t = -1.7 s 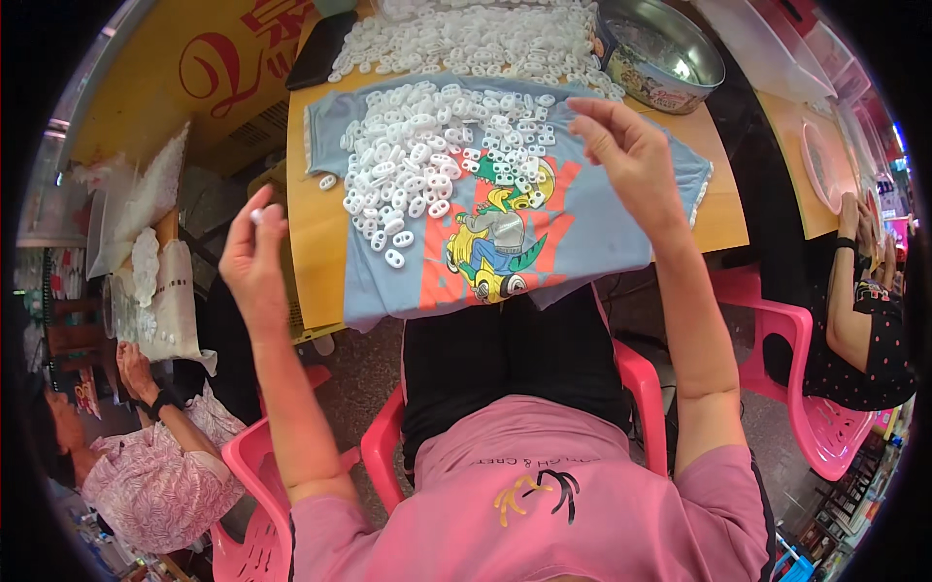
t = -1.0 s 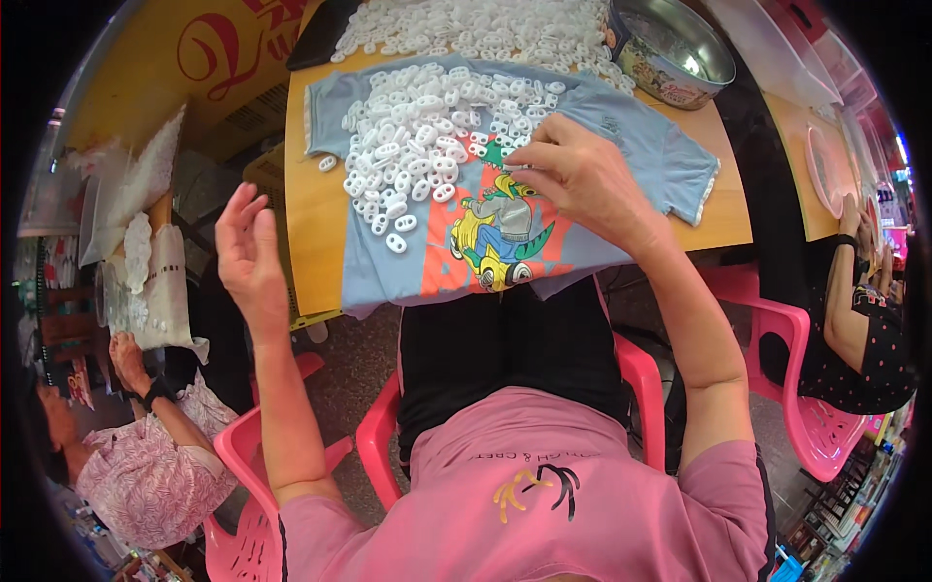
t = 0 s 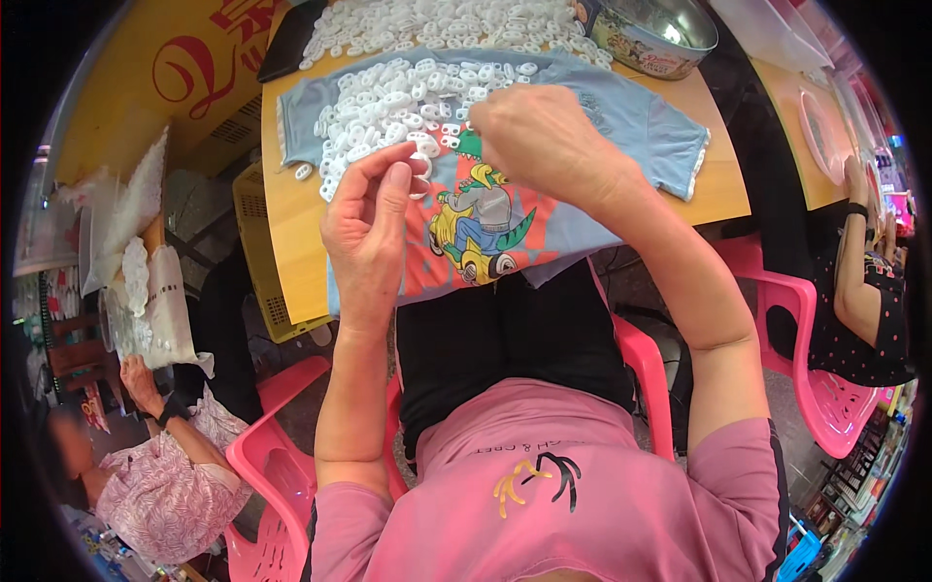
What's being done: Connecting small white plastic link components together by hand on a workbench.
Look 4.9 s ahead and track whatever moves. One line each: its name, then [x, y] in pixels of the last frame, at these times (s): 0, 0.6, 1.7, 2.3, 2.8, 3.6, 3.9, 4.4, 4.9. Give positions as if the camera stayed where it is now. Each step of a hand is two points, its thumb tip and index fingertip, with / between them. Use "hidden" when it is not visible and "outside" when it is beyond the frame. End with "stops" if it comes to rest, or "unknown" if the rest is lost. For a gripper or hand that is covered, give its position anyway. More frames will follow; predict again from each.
white two-hole plastic link: hidden [521, 145] [534, 180] [537, 184] [532, 179] [534, 177] [533, 175] [532, 175] [520, 165]
tiny metal spring: hidden hidden hidden hidden hidden [546, 154] [536, 162] [531, 160] [526, 157]
left hand: [406, 168]/[414, 148] [505, 169]/[507, 145] [523, 181]/[527, 176] [525, 185]/[531, 179] [525, 182]/[524, 175] [521, 174]/[524, 168] [522, 173]/[526, 171] [521, 173]/[522, 170] [516, 169]/[516, 171]
right hand: [493, 132]/[500, 125] [532, 140]/[519, 129] [633, 138]/[634, 130] [616, 132]/[621, 123] [619, 132]/[624, 124] [558, 152]/[549, 153] [545, 159]/[540, 162] [543, 160]/[540, 162] [529, 160]/[530, 168]

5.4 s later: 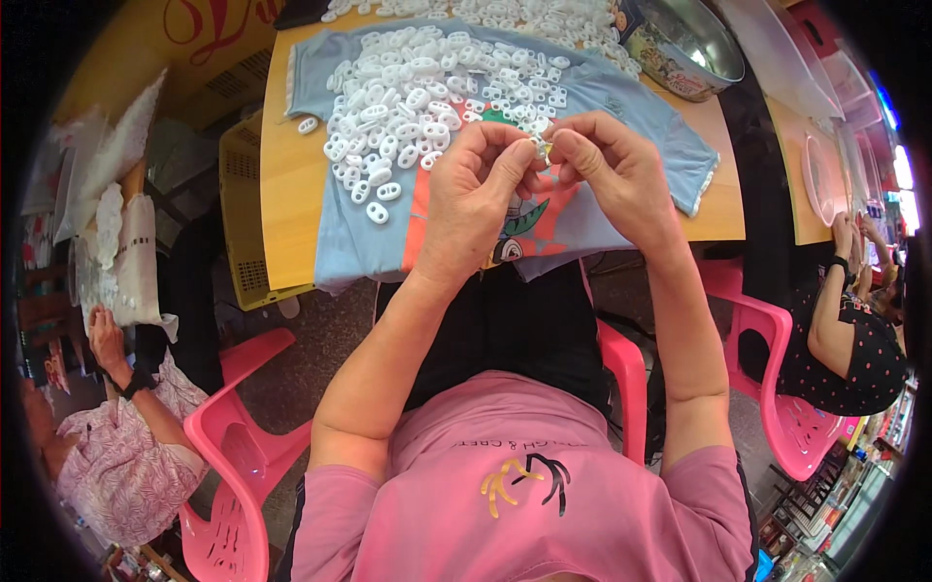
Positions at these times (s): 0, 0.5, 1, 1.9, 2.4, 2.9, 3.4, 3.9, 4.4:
white oval plastic link cover: hidden hidden hidden hidden [562, 63] [568, 134] [558, 134] [570, 138] [561, 137]
right hand: [562, 135]/[552, 141] [553, 156]/[561, 152] [555, 154]/[564, 154] [572, 90]/[571, 91] [574, 70]/[568, 59] [580, 133]/[564, 120] [569, 138]/[555, 118] [579, 138]/[554, 121] [579, 137]/[562, 123]

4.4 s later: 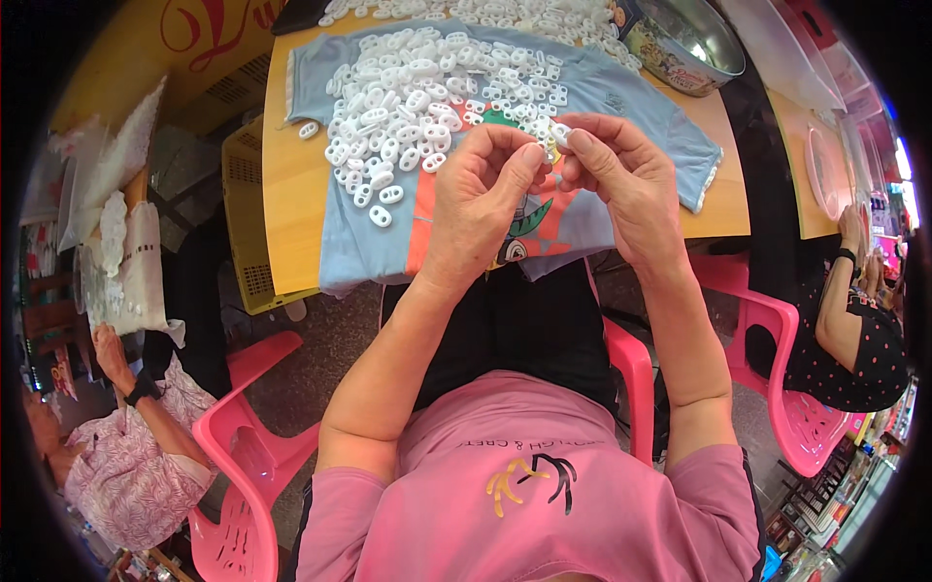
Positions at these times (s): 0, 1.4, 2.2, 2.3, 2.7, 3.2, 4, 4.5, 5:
white two-hole plastic link: [548, 151] [524, 133] [542, 177] [542, 186] [527, 187] hidden hidden hidden hidden
white oval plastic link cover: [562, 135] [527, 129] [542, 173] [542, 183] [527, 185] hidden hidden hidden hidden
white two-hole plastic link: hidden hidden hidden hidden hidden hidden [533, 159] [561, 139] [567, 147]
left hand: [536, 150]/[536, 148] [518, 141]/[517, 141] [546, 191]/[576, 151] [551, 203]/[584, 170] [546, 208]/[575, 184] [241, 164]/[243, 144] [444, 181]/[454, 149] [554, 162]/[548, 146] [558, 159]/[553, 148]
right hand: [580, 136]/[563, 122] [540, 145]/[541, 130] [573, 165]/[566, 101] [571, 182]/[566, 105] [554, 192]/[560, 104] [554, 151]/[538, 128] [554, 160]/[553, 145] [585, 138]/[565, 144] [579, 161]/[571, 144]

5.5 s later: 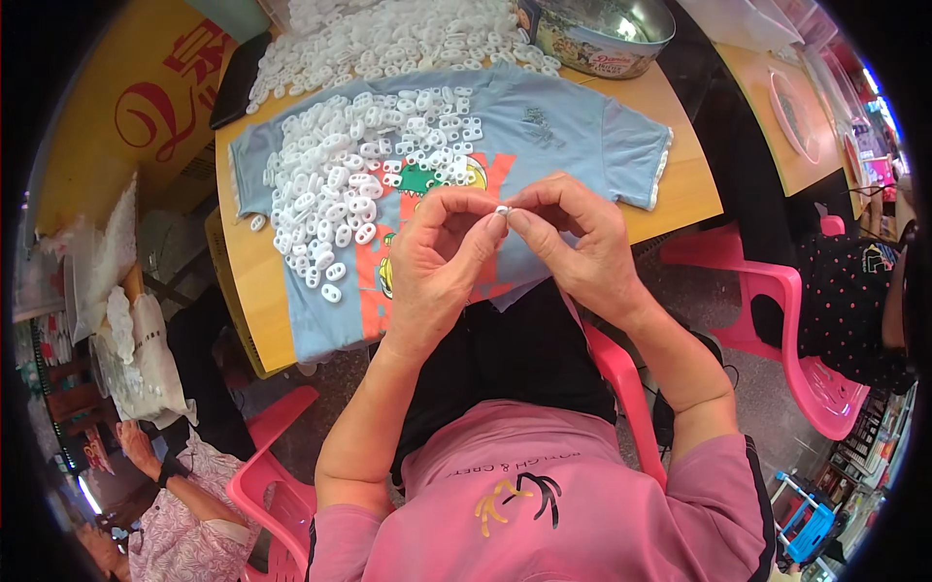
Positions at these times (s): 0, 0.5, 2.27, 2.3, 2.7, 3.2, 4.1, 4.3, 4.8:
white two-hole plastic link: [502, 211] [503, 217] [493, 206] [493, 206] [496, 206] [494, 205] stops
left hand: [498, 219]/[492, 208] [492, 222]/[489, 210] [486, 212]/[485, 205] [485, 212]/[485, 204] [490, 213]/[487, 204] [492, 212]/[487, 206] [480, 204]/[478, 204] [482, 204]/[480, 204] [485, 210]/[483, 210]
right hand: [522, 217]/[520, 206] [520, 227]/[509, 210] [543, 157]/[533, 145] [536, 164]/[525, 152] [512, 191]/[506, 194] [509, 189]/[506, 191] [507, 186]/[504, 187] [508, 191]/[510, 177] [500, 197]/[511, 188]

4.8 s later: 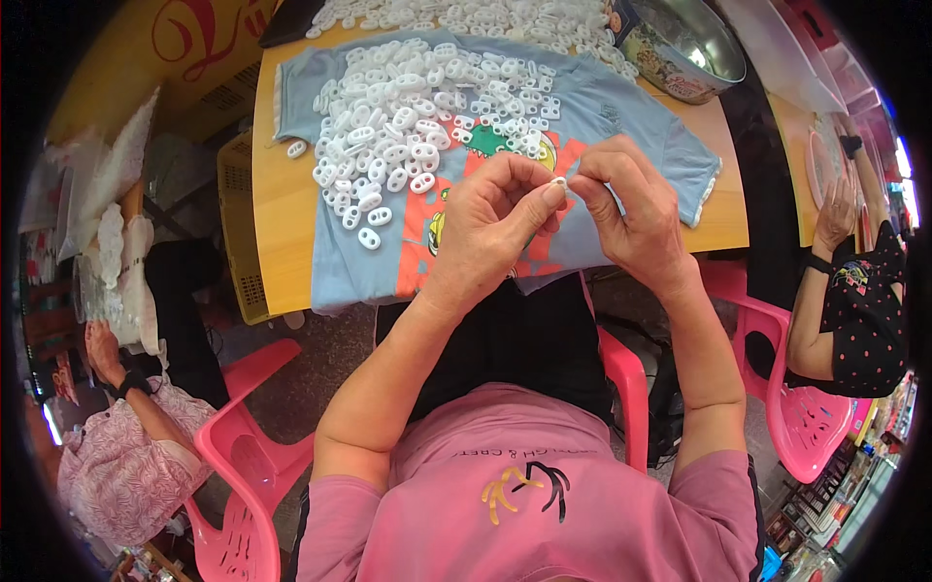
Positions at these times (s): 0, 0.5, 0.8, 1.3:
white two-hole plastic link: [559, 183] [552, 176] [543, 165] [557, 176]
left hand: [558, 187]/[553, 186] [552, 181]/[547, 177] [540, 170]/[537, 168] [553, 178]/[549, 177]
right hand: [575, 178]/[589, 172] [566, 167]/[575, 171] [550, 104]/[548, 99] [523, 105]/[508, 85]

